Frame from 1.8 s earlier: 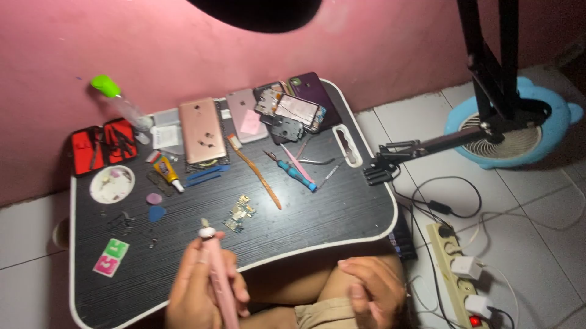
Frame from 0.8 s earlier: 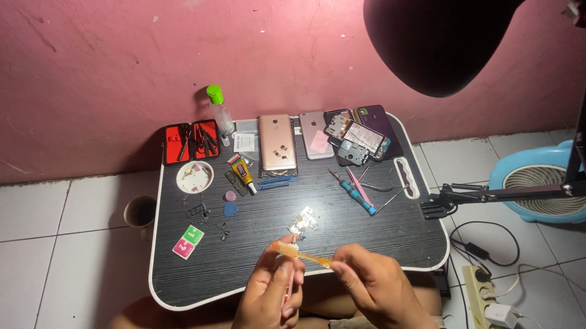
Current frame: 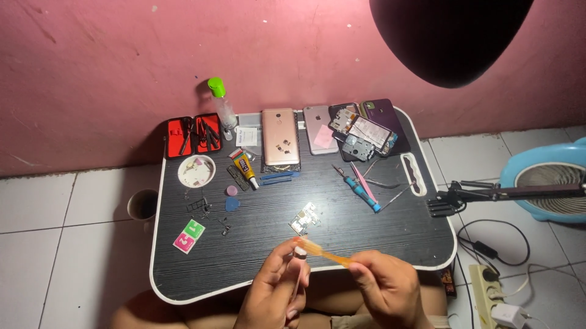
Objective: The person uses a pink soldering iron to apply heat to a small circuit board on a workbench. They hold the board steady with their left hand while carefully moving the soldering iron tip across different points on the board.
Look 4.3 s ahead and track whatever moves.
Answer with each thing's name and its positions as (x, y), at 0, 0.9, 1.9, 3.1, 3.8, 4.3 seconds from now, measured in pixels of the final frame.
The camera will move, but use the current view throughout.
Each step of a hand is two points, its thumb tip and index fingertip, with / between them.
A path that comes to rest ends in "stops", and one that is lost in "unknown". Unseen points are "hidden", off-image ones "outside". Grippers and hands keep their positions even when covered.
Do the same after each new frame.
pink soldering iron: (297, 285) (271, 220) (288, 222) (290, 215) (268, 202) (285, 212)
orange toothbrush: (344, 261) (351, 227) (339, 229) (346, 220) (345, 205) (330, 230)
small circuit board: (305, 218) (305, 218) (306, 207) (310, 203) (308, 211) (303, 202)
left hand: (298, 263)/(304, 239) (303, 231)/(261, 181) (307, 225)/(271, 180) (312, 221)/(274, 171) (273, 206)/(270, 192) (302, 221)/(276, 169)
right hand: (355, 267)/(350, 270) (370, 251)/(354, 227) (357, 247)/(342, 229) (358, 233)/(346, 220) (354, 222)/(347, 208) (346, 252)/(335, 230)

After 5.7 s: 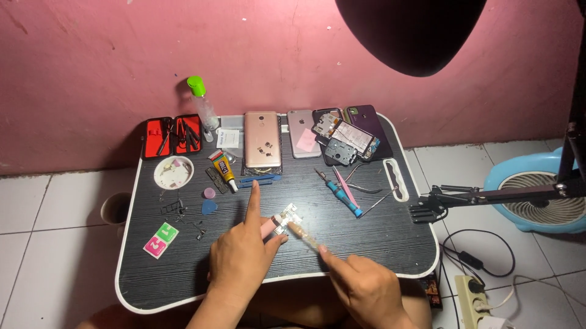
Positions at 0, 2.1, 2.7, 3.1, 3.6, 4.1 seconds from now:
pink soldering iron: (267, 228) (282, 307) (357, 249) (344, 235) (356, 233) (350, 238)
orange toothbrush: (319, 249) (327, 198) stops
small circuit board: (287, 218) (282, 219) (282, 219) (276, 224) stops
left hand: (285, 238)/(255, 182) (280, 301)/(296, 287) (268, 247)/(265, 217) (271, 245)/(273, 200) (276, 243)/(273, 203) (278, 249)/(271, 209)
right hand: (329, 267)/(322, 248) (298, 325)/(288, 298) (348, 240)/(343, 247) (334, 232)/(322, 232) (340, 223)/(329, 217) (337, 235)/(322, 230)

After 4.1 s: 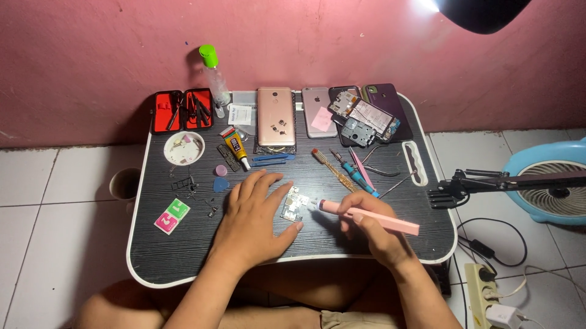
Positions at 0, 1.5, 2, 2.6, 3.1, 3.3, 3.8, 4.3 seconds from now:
pink soldering iron: (368, 218) (366, 216) (360, 222) (363, 229) stops
left hand: (295, 226)/(289, 186) (289, 225)/(290, 190) (292, 224)/(290, 192) (295, 221)/(292, 192) (296, 221)/(293, 193) (296, 222)/(297, 192) (295, 221)/(296, 200) (296, 221)/(296, 199)
right hand: (355, 214)/(339, 209) (351, 211)/(337, 211) (344, 226)/(324, 224) (347, 230)/(334, 234) (351, 230)/(333, 233) (349, 229)/(335, 235) (345, 229)/(330, 232) (345, 228)/(331, 231)

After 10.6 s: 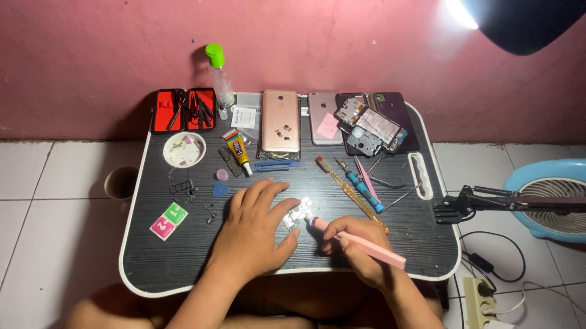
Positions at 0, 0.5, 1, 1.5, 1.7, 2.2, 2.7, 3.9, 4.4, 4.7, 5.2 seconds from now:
pink soldering iron: (358, 243) (362, 250) (360, 252) (357, 256) stops
right hand: (338, 237)/(325, 244) (346, 241)/(330, 243) (343, 245)/(328, 249) stops

